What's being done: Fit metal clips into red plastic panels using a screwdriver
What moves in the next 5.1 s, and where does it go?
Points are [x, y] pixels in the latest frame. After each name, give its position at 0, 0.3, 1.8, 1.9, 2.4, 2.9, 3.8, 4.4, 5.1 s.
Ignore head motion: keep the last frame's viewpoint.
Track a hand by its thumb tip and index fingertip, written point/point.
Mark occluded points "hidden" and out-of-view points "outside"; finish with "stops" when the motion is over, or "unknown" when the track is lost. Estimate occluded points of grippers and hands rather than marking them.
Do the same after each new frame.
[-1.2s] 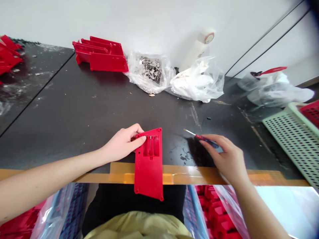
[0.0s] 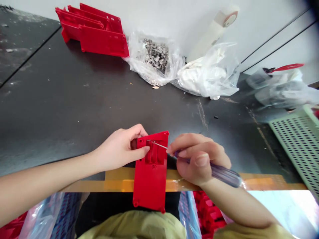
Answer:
purple-handled screwdriver: [202, 165] [200, 162] hidden [217, 166] [214, 140] [199, 150] [191, 159] [193, 145] [188, 156]
small metal clip: [154, 142] [154, 142] [153, 142] [153, 142] [150, 141] [149, 140] stops
left hand: [148, 149]/[145, 146] [149, 149]/[145, 146] [148, 148]/[145, 145] [148, 147]/[144, 145] [142, 142]/[138, 144] [142, 142]/[136, 143] stops

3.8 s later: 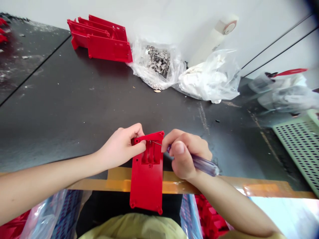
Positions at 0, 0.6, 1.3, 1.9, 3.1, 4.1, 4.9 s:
purple-handled screwdriver: [187, 158] [186, 144] [184, 155] [188, 160] [182, 159] [184, 158] [183, 156]
right hand: [173, 141]/[172, 157] [176, 126]/[173, 151] [166, 138]/[172, 156] [170, 142]/[171, 158] [163, 139]/[168, 157] [166, 135]/[169, 155] [166, 133]/[166, 153]

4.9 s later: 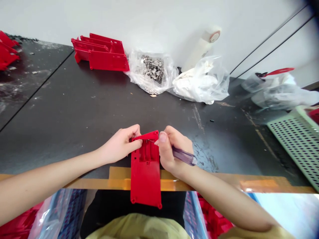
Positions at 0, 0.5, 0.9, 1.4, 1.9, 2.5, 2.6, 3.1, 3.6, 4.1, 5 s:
purple-handled screwdriver: [174, 152] [196, 143] [184, 143] [181, 147] [180, 143] [175, 146] [177, 143] [179, 143] [179, 139] [181, 141] [178, 142]
right hand: [159, 133]/[160, 151] [189, 125]/[181, 144] [172, 129]/[172, 146] [167, 133]/[168, 148] [167, 128]/[169, 146] [162, 128]/[166, 147] [165, 126]/[168, 146] [167, 126]/[171, 145] [165, 125]/[173, 143] [165, 128]/[173, 143] [164, 129]/[166, 145]

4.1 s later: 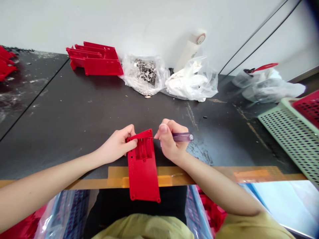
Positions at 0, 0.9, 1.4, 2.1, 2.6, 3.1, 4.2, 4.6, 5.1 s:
purple-handled screwdriver: [172, 137] [170, 139] [169, 138] [164, 136] [188, 126] [173, 135] [171, 136] [170, 137] [170, 134]
right hand: [157, 126]/[165, 140] [156, 128]/[159, 142] [155, 126]/[159, 141] [148, 128]/[157, 140] [196, 112]/[188, 119] [165, 124]/[169, 136] [165, 124]/[162, 138] [163, 128]/[160, 137] [162, 124]/[161, 136]

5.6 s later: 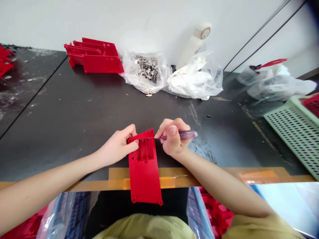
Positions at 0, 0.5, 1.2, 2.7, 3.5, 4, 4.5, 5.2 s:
purple-handled screwdriver: [175, 136] [175, 136] [174, 136] [165, 144] [162, 139] [170, 134] [158, 150] [167, 140]
right hand: [169, 127]/[164, 137] [168, 125]/[165, 137] [165, 126]/[164, 137] [147, 134]/[162, 145] [144, 133]/[162, 140] [153, 127]/[164, 140] [136, 138]/[158, 149] [151, 132]/[157, 142]

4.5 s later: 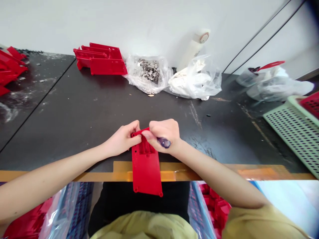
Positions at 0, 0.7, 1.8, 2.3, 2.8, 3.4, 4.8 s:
purple-handled screwdriver: [160, 141] [169, 133] [166, 130] [172, 128] stops
right hand: [141, 130]/[160, 141] [154, 125]/[159, 136] [150, 121]/[164, 135] [157, 118]/[165, 134] [159, 122]/[161, 134] [159, 122]/[163, 135] [154, 121]/[164, 133]

